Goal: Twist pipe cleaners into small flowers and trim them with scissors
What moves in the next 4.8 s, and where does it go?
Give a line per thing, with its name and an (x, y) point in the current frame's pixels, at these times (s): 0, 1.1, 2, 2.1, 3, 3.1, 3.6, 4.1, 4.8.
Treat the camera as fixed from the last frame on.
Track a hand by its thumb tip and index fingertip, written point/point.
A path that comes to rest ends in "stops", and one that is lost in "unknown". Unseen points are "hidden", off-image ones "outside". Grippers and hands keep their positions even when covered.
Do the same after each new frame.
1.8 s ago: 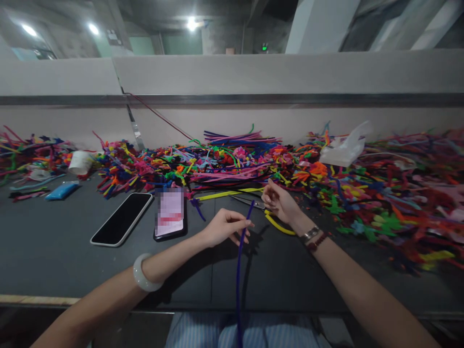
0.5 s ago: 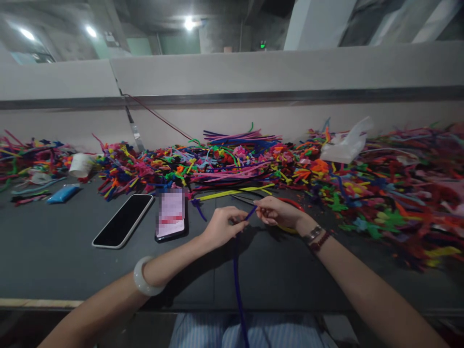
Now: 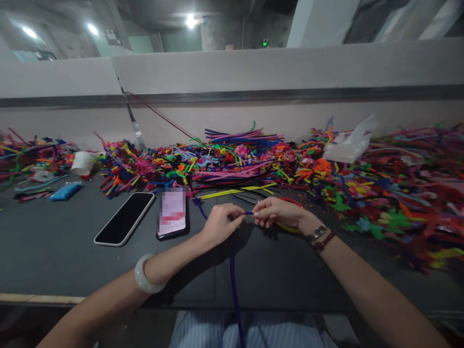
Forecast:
long purple pipe cleaner: (232, 266) (241, 262) (249, 264) (248, 264) (261, 262) (264, 262) (253, 161) (281, 203) (302, 231)
left hand: (245, 216)/(247, 217) (241, 206)/(240, 204) (241, 206)/(239, 203) (240, 206)/(239, 203) (240, 205)/(238, 203) (240, 205)/(238, 203) (242, 210)/(242, 208) (242, 208)/(241, 206) (245, 217)/(242, 223)
right hand: (254, 217)/(253, 218) (244, 213)/(238, 214) (246, 208)/(240, 207) (246, 208)/(241, 207) (247, 211)/(238, 208) (247, 211)/(238, 208) (245, 206)/(246, 211) (246, 206)/(243, 207) (243, 215)/(244, 218)

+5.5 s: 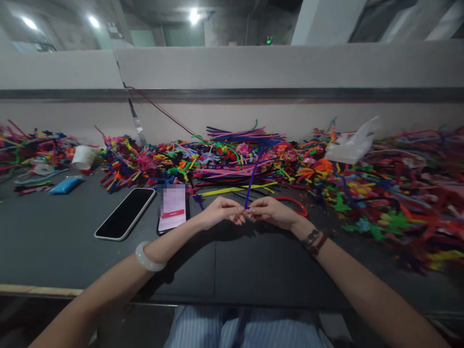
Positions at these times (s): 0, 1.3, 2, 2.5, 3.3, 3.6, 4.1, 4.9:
long purple pipe cleaner: (253, 174) (283, 169) (264, 177) (267, 179) (268, 182) (268, 184) (268, 183) (266, 179)
left hand: (245, 210)/(246, 216) (247, 215)/(245, 225) (247, 211)/(245, 221) (247, 214)/(244, 219) (242, 212)/(244, 213) (245, 210)/(244, 207) (244, 208)/(245, 206) (244, 210)/(242, 214)
right hand: (250, 212)/(247, 214) (246, 215)/(250, 217) (245, 213)/(247, 217) (245, 210)/(250, 213) (244, 210)/(248, 212) (245, 205)/(247, 209) (244, 204)/(245, 207) (244, 210)/(244, 211)

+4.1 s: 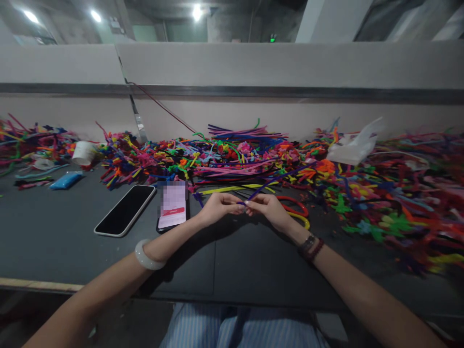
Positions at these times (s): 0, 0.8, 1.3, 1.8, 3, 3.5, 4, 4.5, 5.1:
long purple pipe cleaner: (270, 183) (268, 179) (280, 198) (275, 195) (277, 233) (256, 249) (243, 247) (242, 196) (244, 197)
right hand: (245, 203)/(246, 206) (244, 210)/(244, 210) (246, 203)/(246, 205) (251, 207)/(248, 205) (251, 202)/(251, 203) (249, 203)/(245, 200) (247, 202)/(246, 201) (251, 201)/(249, 200) (256, 198)/(253, 200)

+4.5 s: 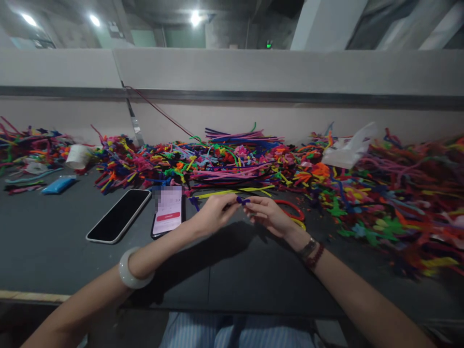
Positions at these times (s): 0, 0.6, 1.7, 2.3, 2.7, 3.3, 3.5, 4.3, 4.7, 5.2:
long purple pipe cleaner: (238, 201) (239, 202) (200, 202) (197, 212) (234, 213) (230, 217) (231, 215) (218, 255) (216, 259) (226, 259)
left hand: (241, 206)/(240, 213) (244, 208)/(241, 218) (240, 215)/(238, 221) (231, 224)/(233, 230) (233, 219)/(230, 228) (231, 224)/(228, 233) (234, 221)/(230, 231) (243, 214)/(245, 222) (240, 216)/(242, 226) (236, 213)/(233, 225)
right hand: (247, 206)/(244, 205) (252, 203)/(249, 205) (249, 209)/(247, 216) (242, 224)/(242, 228) (239, 222)/(237, 224) (236, 225)/(235, 228) (236, 221)/(234, 226) (243, 212)/(247, 217) (241, 215)/(244, 219) (234, 227)/(236, 227)

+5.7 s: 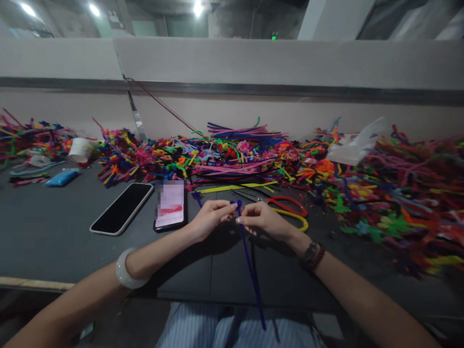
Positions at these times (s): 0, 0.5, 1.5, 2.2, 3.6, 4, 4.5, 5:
long purple pipe cleaner: (247, 254) (237, 257) (243, 250) (279, 195) (259, 188) (256, 189) (266, 197) (256, 196)
left hand: (238, 206)/(236, 217) (239, 209)/(239, 219) (237, 206)/(238, 209) (234, 204)/(234, 205) (238, 208)/(236, 214) (239, 207)/(235, 214) (236, 204)/(237, 207) (239, 212)/(237, 217)
right hand: (237, 222)/(244, 226) (242, 212)/(238, 207) (241, 210)/(237, 201) (242, 204)/(239, 203) (241, 208)/(242, 213) (240, 207)/(242, 212) (243, 206)/(240, 200) (240, 211)/(238, 209)

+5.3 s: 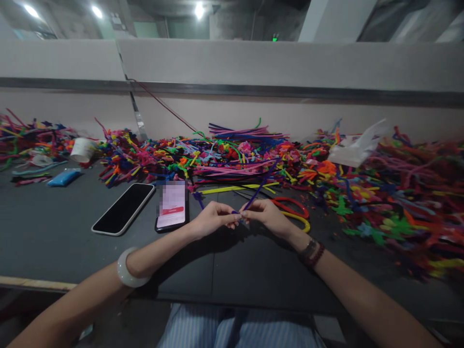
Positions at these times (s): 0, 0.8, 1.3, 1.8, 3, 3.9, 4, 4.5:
long purple pipe cleaner: (258, 190) (258, 180) (273, 196) (283, 214) (263, 239) (252, 245) (252, 245) (228, 238)
left hand: (243, 218)/(239, 225) (244, 219)/(242, 221) (243, 216)/(238, 220) (243, 217)/(239, 221) (243, 215)/(243, 218) stops
right hand: (242, 216)/(239, 213) (244, 211)/(241, 212) (250, 203)/(251, 215) (252, 214)/(252, 217) (246, 209)/(245, 213) (243, 207)/(243, 207) stops

